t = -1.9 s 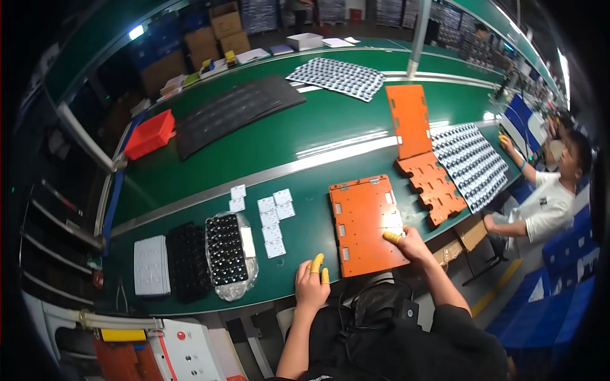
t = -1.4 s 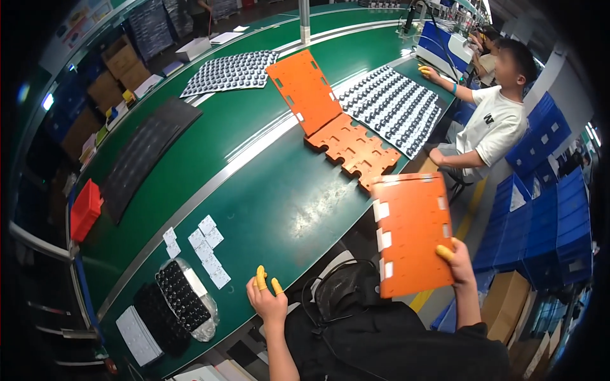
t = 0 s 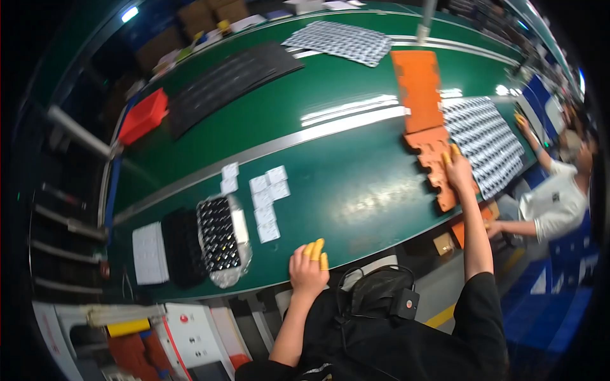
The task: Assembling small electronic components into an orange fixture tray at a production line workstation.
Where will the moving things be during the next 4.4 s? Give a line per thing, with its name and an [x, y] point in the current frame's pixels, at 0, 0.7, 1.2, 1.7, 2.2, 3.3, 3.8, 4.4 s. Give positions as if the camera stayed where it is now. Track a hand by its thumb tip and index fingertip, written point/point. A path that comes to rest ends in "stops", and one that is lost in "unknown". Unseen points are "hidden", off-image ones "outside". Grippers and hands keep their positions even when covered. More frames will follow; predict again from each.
orange hinged fixture tray: [426, 131] [352, 152] [326, 155] [322, 157] stops
small white circuit board: [279, 190] [279, 190] [279, 190] [283, 197] [283, 276] [269, 281] [311, 272] [313, 276]
small round black lens: hidden hidden hidden hidden hidden [275, 268] [324, 272] [324, 277]
left hand: [322, 255]/[318, 242] [327, 254]/[320, 241] [320, 252]/[316, 240] [315, 257]/[311, 249] [296, 288]/[299, 283] [274, 291]/[270, 278] [315, 284]/[308, 268] [327, 287]/[311, 272]
right hand: [445, 154]/[452, 147] [376, 187]/[387, 170] [351, 193]/[362, 174] [293, 215]/[294, 205] [290, 280]/[281, 274] [277, 273]/[269, 263] [329, 283]/[330, 268] [330, 278]/[328, 272]

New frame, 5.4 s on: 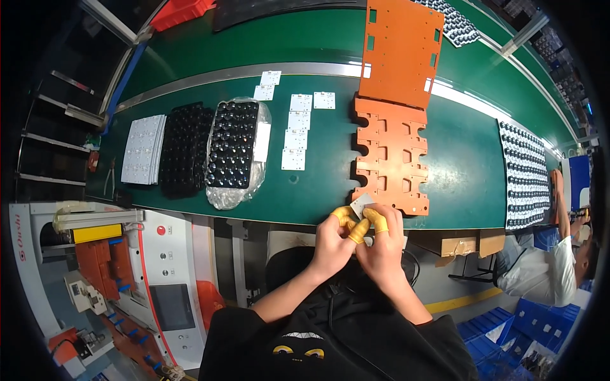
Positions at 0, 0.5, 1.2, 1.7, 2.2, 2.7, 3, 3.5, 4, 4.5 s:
small white circuit board: [362, 205] [367, 178] stops
small white circuit board: [324, 100] [324, 100] [324, 100] [326, 102] [303, 160] [277, 229] [275, 216] [339, 218] [346, 227] [341, 228]
small round black lens: hidden hidden hidden hidden hidden [232, 147] [286, 195] [353, 229] [354, 232] [349, 232]
left hand: [363, 223]/[358, 211] [356, 187]/[356, 190] [359, 188]/[353, 189] [348, 133]/[339, 113] [341, 224]/[344, 207] [284, 242]/[285, 234] [288, 232]/[282, 219] [335, 232]/[331, 210] [348, 243]/[343, 220] [348, 243]/[346, 221]
right hand: [361, 232]/[369, 213] [364, 214]/[368, 192] [364, 211]/[368, 190] [366, 200]/[369, 187] [261, 164]/[257, 149] [232, 149]/[232, 139] [292, 202]/[282, 184] [350, 242]/[358, 225] [358, 238]/[363, 225] [371, 244]/[369, 227]

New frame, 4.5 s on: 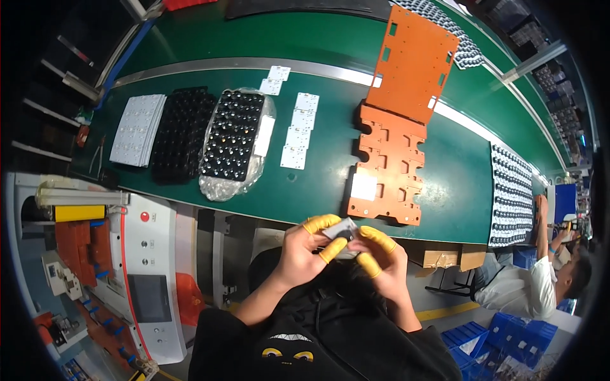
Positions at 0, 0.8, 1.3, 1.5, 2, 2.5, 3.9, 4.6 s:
small white circuit board: [340, 231] [426, 148] [419, 145] stops
small white circuit board: [293, 157] [293, 157] [304, 182] [305, 185] [303, 199] [296, 186] [337, 240] [362, 209]
small round black lens: hidden hidden hidden hidden hidden [296, 167] [343, 242] hidden
left hand: [344, 246]/[344, 224] [307, 196]/[297, 169] [309, 197]/[298, 175] [312, 197]/[293, 173] [308, 201]/[303, 192] [297, 193]/[296, 180] [341, 244]/[339, 224] [352, 223]/[352, 212]
right hand: [366, 249]/[365, 232] [435, 150]/[430, 156] [427, 144]/[434, 141] [357, 138]/[360, 129] [238, 134]/[241, 125] [296, 173]/[292, 155] [351, 242]/[347, 235] [358, 224]/[366, 214]

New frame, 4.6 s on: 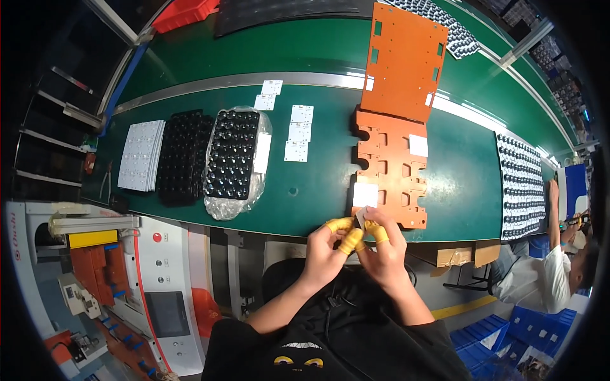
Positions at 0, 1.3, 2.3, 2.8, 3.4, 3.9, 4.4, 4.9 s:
small white circuit board: [362, 218] [362, 137] [369, 135] [369, 135] [369, 135] [383, 131] [358, 200] [359, 209]
small round black lens: hidden hidden hidden hidden [353, 139] [342, 162] [360, 210] [385, 217]
left hand: [355, 232]/[354, 221] [354, 136]/[346, 141] [331, 166]/[331, 157] [337, 165]/[337, 157] [350, 148]/[353, 133] [347, 171]/[340, 156] [362, 219]/[359, 201] [357, 218]/[355, 197]
right hand: [361, 232]/[367, 223] [532, 340]/[540, 337] outside unknown

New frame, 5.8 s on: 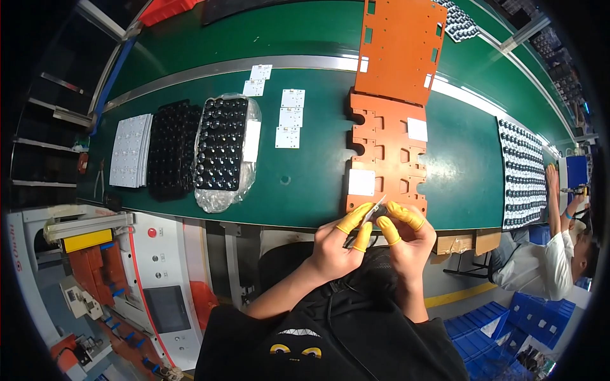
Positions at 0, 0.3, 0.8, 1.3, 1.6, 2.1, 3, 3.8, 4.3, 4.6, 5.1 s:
small white circuit board: [374, 209] [374, 210] [363, 213] [366, 177] [363, 129] [365, 117] stops
small white circuit board: [288, 137] [288, 137] [288, 137] [288, 137] [288, 137] [288, 137] [287, 138] [305, 179] [317, 207] [336, 212] [346, 207]
small round black lens: [379, 213] [381, 214] [367, 217] hidden hidden hidden hidden hidden hidden hidden hidden
small round black lens: hidden hidden hidden hidden hidden hidden hidden [245, 168] [360, 222] [353, 222] [351, 221]
left hand: [366, 224]/[367, 205] [370, 228]/[367, 207] [364, 224]/[363, 205] [366, 199]/[361, 185] [357, 146]/[360, 145] [353, 131]/[358, 136] [322, 167]/[305, 145] [309, 210]/[290, 186] [325, 214]/[314, 188] [336, 218]/[338, 194] [339, 219]/[343, 193]
right hand: [381, 223]/[390, 205] [379, 222]/[388, 205] [371, 227]/[378, 207] [361, 201]/[372, 185] [359, 163]/[364, 142] [359, 146]/[366, 130] [326, 138]/[325, 120] [251, 175]/[241, 152] [357, 235]/[364, 215] [352, 236]/[360, 219] [352, 236]/[359, 219]

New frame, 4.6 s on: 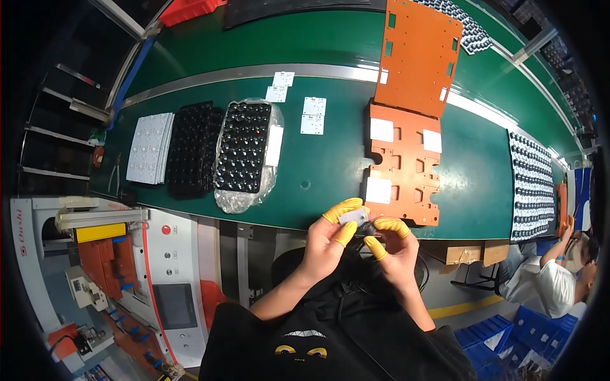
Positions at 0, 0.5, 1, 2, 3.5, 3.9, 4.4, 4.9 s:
small white circuit board: [354, 217] [364, 213] [371, 218] [387, 217] [380, 160] stops
small white circuit board: [312, 124] [312, 124] [312, 124] [312, 124] [318, 157] [324, 191] [318, 195] [317, 196]
left hand: [352, 224]/[355, 200] [356, 225]/[361, 200] [362, 233]/[367, 207] [379, 245]/[378, 224] [330, 176]/[317, 155] [333, 206]/[320, 186] [325, 202]/[314, 188] [320, 198]/[314, 187]
right hand: [367, 242]/[375, 225] [367, 241]/[374, 225] [371, 236]/[376, 224] [383, 231]/[384, 224] [394, 188]/[392, 190] [265, 145]/[263, 130] [255, 124]/[257, 118] [250, 129]/[251, 119]

